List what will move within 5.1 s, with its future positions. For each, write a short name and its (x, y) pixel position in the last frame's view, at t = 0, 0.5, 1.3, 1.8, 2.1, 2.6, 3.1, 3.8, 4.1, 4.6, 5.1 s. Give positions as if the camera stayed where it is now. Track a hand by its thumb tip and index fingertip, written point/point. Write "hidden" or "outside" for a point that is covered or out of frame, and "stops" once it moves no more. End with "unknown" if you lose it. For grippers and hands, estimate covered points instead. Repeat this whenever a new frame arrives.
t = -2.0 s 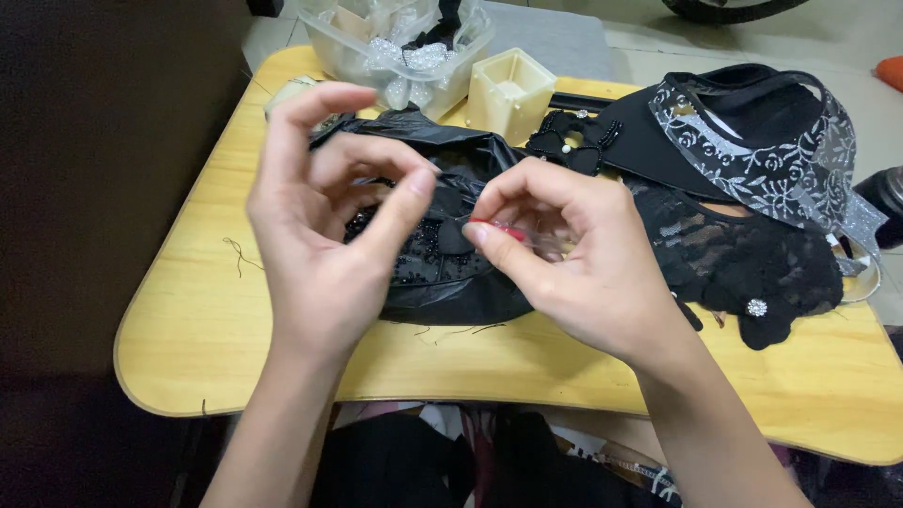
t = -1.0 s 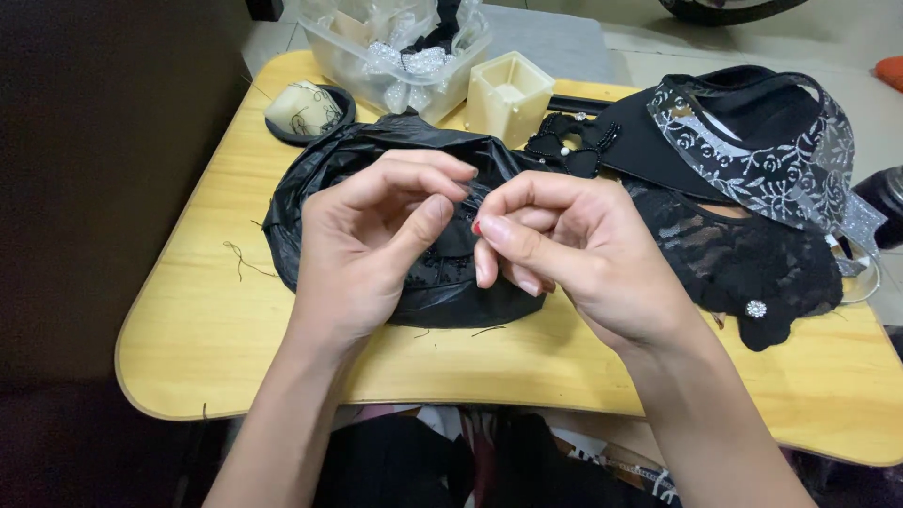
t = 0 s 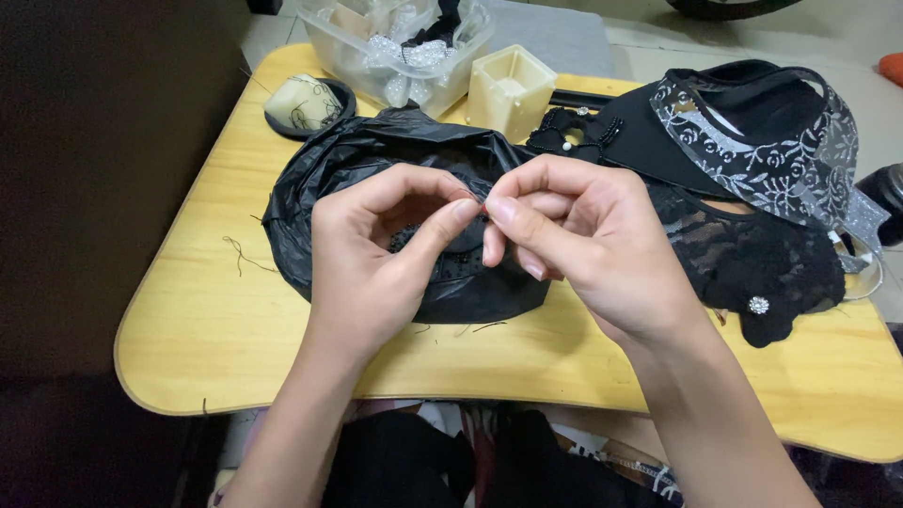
red and clear needle threader: (486, 214) (484, 216) (545, 257) (573, 242) (577, 244) (570, 251) (583, 268) (616, 190) stops
sewing needle: (477, 203) (441, 189) (386, 167) (388, 155) (374, 152) (365, 156) (375, 186) (405, 184) (419, 182) (448, 180) (495, 162)
left hand: (471, 204)/(468, 204) (441, 176)/(449, 174) (396, 167)/(395, 134) (395, 175)/(388, 122) (381, 166)/(370, 116) (380, 165)/(370, 124) (394, 183)/(369, 149) (385, 149)/(338, 119) (438, 169)/(394, 129) (440, 182)/(427, 161) (407, 158)/(434, 147)
right hand: (491, 203)/(487, 217) (485, 210)/(485, 227) (492, 201)/(489, 210) (542, 181)/(542, 189) (550, 188)/(548, 192) (545, 193)/(545, 193) (581, 172)/(585, 182) (611, 148)/(605, 149) (465, 155)/(451, 132) (457, 177)/(454, 179) (501, 170)/(492, 164)

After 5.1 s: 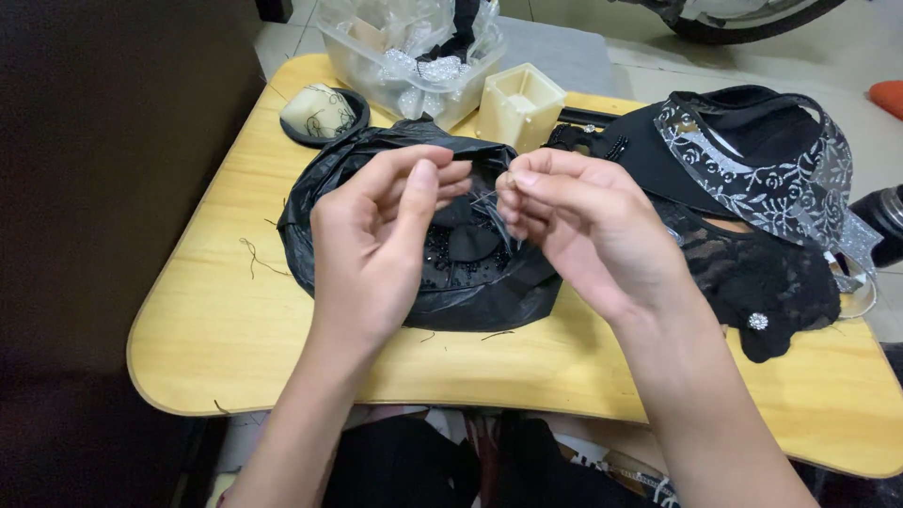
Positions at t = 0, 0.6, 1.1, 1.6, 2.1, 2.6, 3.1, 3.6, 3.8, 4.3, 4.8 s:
sewing needle: (511, 174) (540, 171) (543, 177) (597, 145) (620, 148) (643, 127) (665, 127) (711, 117) (745, 116) (757, 124) (763, 125)
black sewing thread: (487, 190) (533, 176) (537, 188) (508, 154) (491, 146) (518, 155) (554, 181) (533, 161) (516, 161) (508, 169) (506, 172)
left hand: (431, 168)/(454, 158) (493, 161)/(508, 152) (529, 191)/(533, 197) (424, 155)/(428, 169) (373, 137)/(384, 147) (406, 165)/(405, 174) (453, 214)/(451, 226) (383, 177)/(388, 190) (322, 158)/(334, 186) (297, 179)/(294, 195) (277, 181)/(264, 198)
right hand: (516, 182)/(508, 176) (555, 181)/(540, 189) (548, 188)/(552, 197) (595, 156)/(593, 156) (608, 159)/(621, 174) (630, 136)/(630, 145) (661, 138)/(654, 142) (684, 135)/(703, 143) (720, 132)/(735, 141) (735, 138)/(746, 151) (736, 145)/(749, 163)

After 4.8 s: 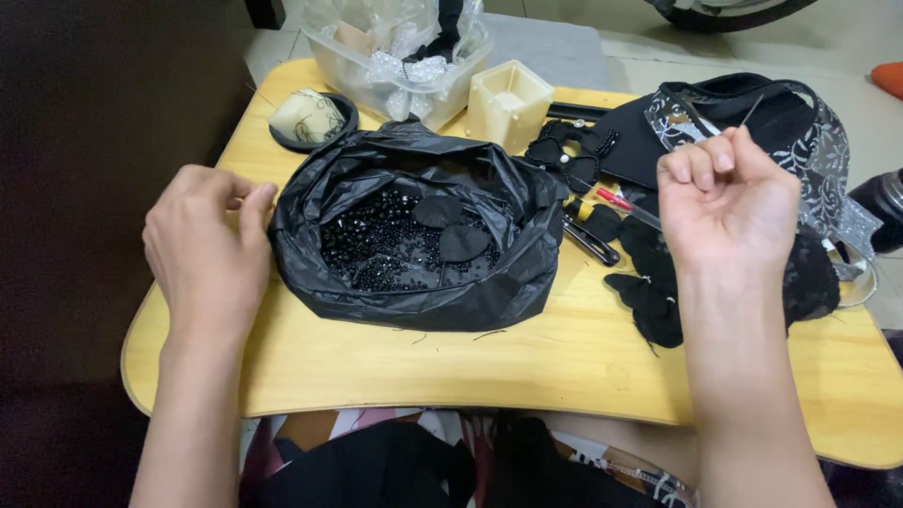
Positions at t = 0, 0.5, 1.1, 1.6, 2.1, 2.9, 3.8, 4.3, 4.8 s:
sewing needle: (752, 111) (749, 105) (742, 138) hidden hidden hidden hidden hidden hidden
black sewing thread: (494, 169) (662, 216) (638, 197) (548, 170) (527, 182) (501, 188) (370, 190) (450, 197) (463, 214)
yellow spool of black thread: (588, 212) (588, 212) (588, 212) (588, 212) (581, 259) (567, 351) (399, 161) (265, 165) (265, 165)
left hand: (266, 188)/(255, 205) (662, 232)/(668, 281) (619, 172)/(625, 173) (514, 144)/(524, 146) (491, 161)/(508, 163) (477, 157)/(495, 163) (326, 166)/(343, 163) (285, 176)/(305, 172) (284, 181)/(303, 183)
right hand: (726, 133)/(740, 150) (728, 132)/(730, 147) (727, 152)/(728, 175) (783, 178)/(782, 196) (573, 255)/(599, 305) (537, 271)/(589, 326) (412, 34)/(417, 83) (620, 137)/(606, 161) (629, 221)/(624, 238)

